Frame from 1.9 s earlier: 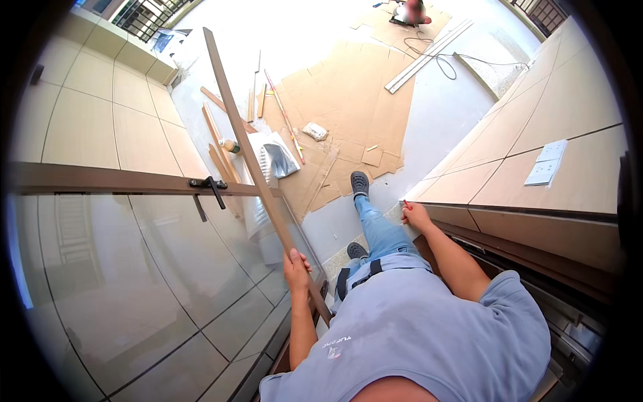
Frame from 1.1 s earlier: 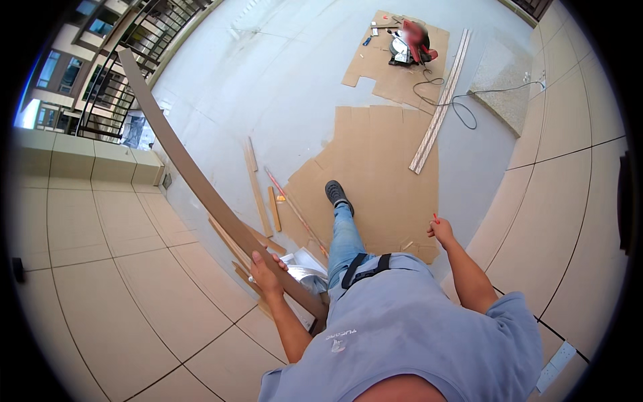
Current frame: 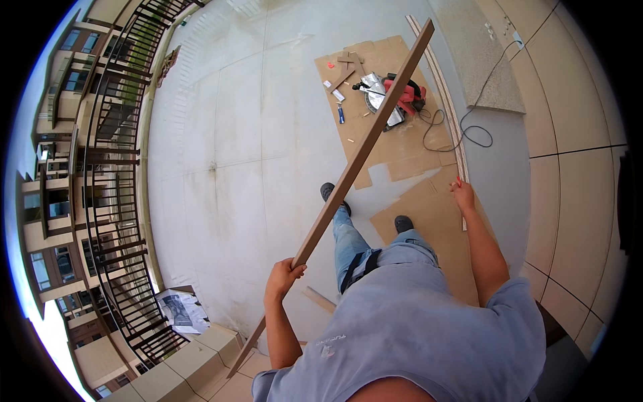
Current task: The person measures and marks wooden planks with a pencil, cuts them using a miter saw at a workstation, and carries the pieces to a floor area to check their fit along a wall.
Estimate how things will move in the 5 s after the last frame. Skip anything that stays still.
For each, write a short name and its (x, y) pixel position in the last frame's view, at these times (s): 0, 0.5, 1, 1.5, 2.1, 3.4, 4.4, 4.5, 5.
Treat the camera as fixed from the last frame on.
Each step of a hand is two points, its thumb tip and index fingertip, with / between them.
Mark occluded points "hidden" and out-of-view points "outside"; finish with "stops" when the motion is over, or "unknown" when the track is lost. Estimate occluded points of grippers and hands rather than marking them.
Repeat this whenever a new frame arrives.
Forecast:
long brown skirting plank: (335, 199) (281, 134) (301, 75) (356, 80) (379, 81) (377, 80) (380, 84) stops
red pencil: (458, 181) (438, 124) (411, 139) (370, 124) (369, 121) (362, 114) (371, 121) (386, 119) hidden
left hand: (304, 264)/(301, 268) (248, 144)/(247, 142) (289, 69)/(287, 68) (346, 71)/(345, 67) (369, 71)/(369, 68) (376, 81)/(385, 86) stops
right hand: (452, 183)/(450, 185) (429, 117)/(423, 126) (403, 130)/(399, 131) (371, 127)/(374, 125) (369, 120)/(370, 120) (356, 112)/(359, 112) (369, 116)/(374, 120) (383, 116)/(387, 119) (424, 70)/(430, 76)

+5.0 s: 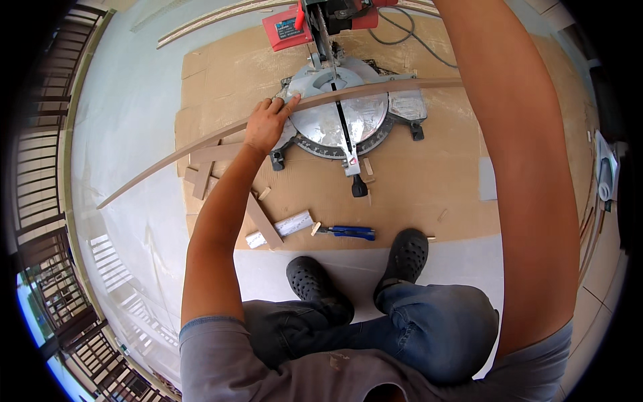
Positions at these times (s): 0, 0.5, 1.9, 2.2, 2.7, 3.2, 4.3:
long brown skirting plank: (293, 106) (278, 113) (231, 131) (231, 131) (237, 127) (212, 136) (208, 141)
red pencil: hidden hidden hidden hidden (433, 88) (432, 146) (439, 101)
left hand: (280, 116)/(300, 95) (275, 115)/(297, 95) (275, 115)/(287, 106) (277, 116)/(291, 103) (282, 115)/(302, 92) (289, 112)/(307, 90) (279, 114)/(300, 93)
right hand: outside outside (390, 4)/outside (393, 14)/(398, 7) (392, 81)/(400, 50) (402, 122)/(414, 92) (446, 116)/(438, 93)

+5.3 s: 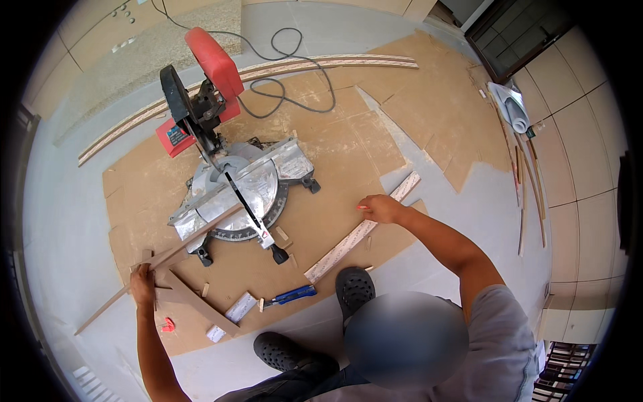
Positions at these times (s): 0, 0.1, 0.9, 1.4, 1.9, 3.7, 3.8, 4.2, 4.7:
long brown skirting plank: (161, 259) (174, 273) (253, 316) (267, 328) (278, 333) (272, 312) (273, 312) (266, 313) (266, 313)
red pencil: (363, 207) (367, 205) (366, 258) (367, 264) (350, 301) (334, 267) (334, 266) (330, 258) (320, 281)
short brown plank scrap: (201, 305) (201, 305) (201, 305) (201, 305) (196, 308) (199, 282) (199, 282) (241, 298) (282, 301)
left hand: (151, 273)/(149, 267) (165, 285)/(164, 278) (228, 334)/(220, 322) (261, 342)/(256, 329) (219, 309)/(217, 319) (190, 296)/(188, 286) (190, 296)/(188, 287) (229, 304)/(230, 292) (269, 311)/(265, 298)
right hand: (365, 217)/(361, 209) (364, 214)/(362, 211) (374, 274)/(368, 260) (376, 279)/(371, 264) (350, 309)/(342, 294) (339, 271)/(337, 264) (339, 271)/(336, 264) (328, 263)/(326, 257) (321, 290)/(318, 281)

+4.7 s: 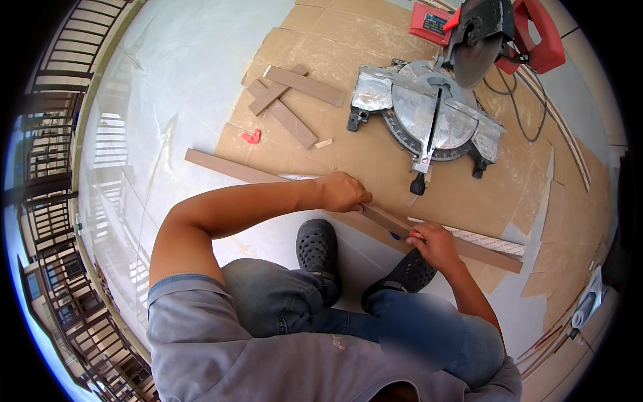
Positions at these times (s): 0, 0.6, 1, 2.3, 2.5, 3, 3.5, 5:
long brown skirting plank: (350, 216) (350, 216) (350, 216) (365, 241) (363, 251) (434, 329) hidden hidden
red pencil: (417, 235) (456, 218) (457, 214) (398, 254) (391, 265) (480, 341) hidden hidden
short brown plank scrap: (380, 217) (426, 203) (424, 195) (432, 200) stops
short brown plank with white backing: (305, 85) (305, 87) (290, 104) (294, 208) (282, 205) (264, 225) hidden hidden
left hand: (359, 213)/(366, 201) (312, 92)/(323, 83) (300, 112)/(310, 99) (291, 221)/(295, 201) (278, 223)/(279, 201) (248, 275)/(251, 219) unknown
right hand: (410, 242)/(415, 234) (455, 221)/(456, 212) (454, 216)/(457, 203) (400, 261)/(409, 246) (392, 270)/(401, 254) (474, 358)/(489, 336) unknown

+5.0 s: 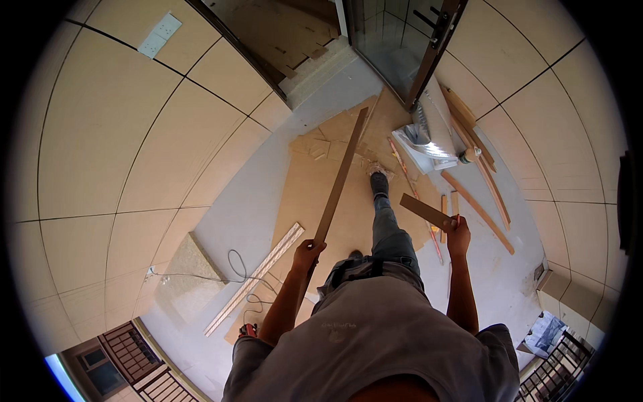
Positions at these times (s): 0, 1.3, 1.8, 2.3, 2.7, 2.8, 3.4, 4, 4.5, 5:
long brown skirting plank: (330, 211) (435, 209) (443, 233) (410, 284) (402, 271) (395, 261) (397, 272) (366, 304) (336, 240) (314, 119)
red pencil: (454, 222) (365, 49) (352, 89) (322, 243) (319, 290) (323, 296) (319, 311) (349, 229) hidden hidden
medium plank offcut with red-printed backing: (317, 329) (317, 329) (317, 329) (317, 329) (317, 329) (317, 329) (315, 334) (332, 238) (403, 150) (370, 73)
short brown plank with white backing: (427, 212) (348, 55) (335, 114) (313, 259) (314, 300) (320, 303) (320, 314) (362, 225) (378, 143) (387, 78)
left hand: (325, 244)/(318, 244) (391, 176)/(402, 188) (422, 224)/(433, 228) (428, 282)/(438, 276) (430, 257)/(437, 251) (414, 251)/(419, 242) (390, 270)/(400, 263) (408, 306)/(414, 308) (384, 268)/(386, 276) (328, 146)/(325, 160)
right hand: (446, 223)/(452, 221) (358, 54)/(361, 57) (358, 99)/(356, 109) (327, 247)/(316, 241) (322, 292)/(314, 287) (326, 296)/(318, 293) (323, 314)/(322, 309) (356, 234)/(363, 229) (411, 162)/(417, 166) (395, 90)/(398, 96)

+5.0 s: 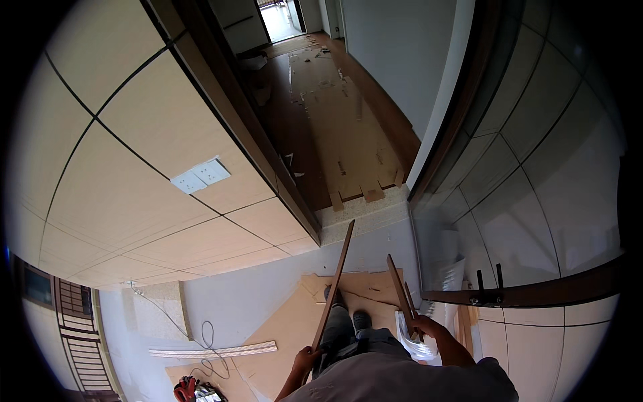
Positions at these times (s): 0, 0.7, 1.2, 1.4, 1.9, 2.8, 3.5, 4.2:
long brown skirting plank: (328, 307) (328, 171) (323, 130) (327, 112) (348, 91) (375, 126) (373, 127) (379, 139)
red pencil: hidden hidden hidden hidden hidden (416, 150) (413, 155) (393, 178)
medium plank offcut with red-printed backing: (400, 291) (408, 205) (409, 152) (407, 140) (399, 131) (416, 129) hidden hidden
short brown plank with white backing: (411, 304) hidden hidden hidden hidden (416, 146) (416, 153) (396, 177)
left hand: (322, 351)/(315, 352) (330, 199)/(326, 207) (326, 138)/(318, 145) (332, 114)/(329, 121) (339, 88)/(335, 90) (363, 111)/(371, 112) (364, 119)/(369, 119) (361, 114)/(367, 113)
right hand: (409, 323)/(409, 325) (416, 241)/(416, 243) (416, 171)/(420, 175) (413, 153)/(415, 158) (390, 135)/(391, 140) (416, 151)/(421, 150) (414, 158)/(417, 159) (395, 181)/(399, 183)

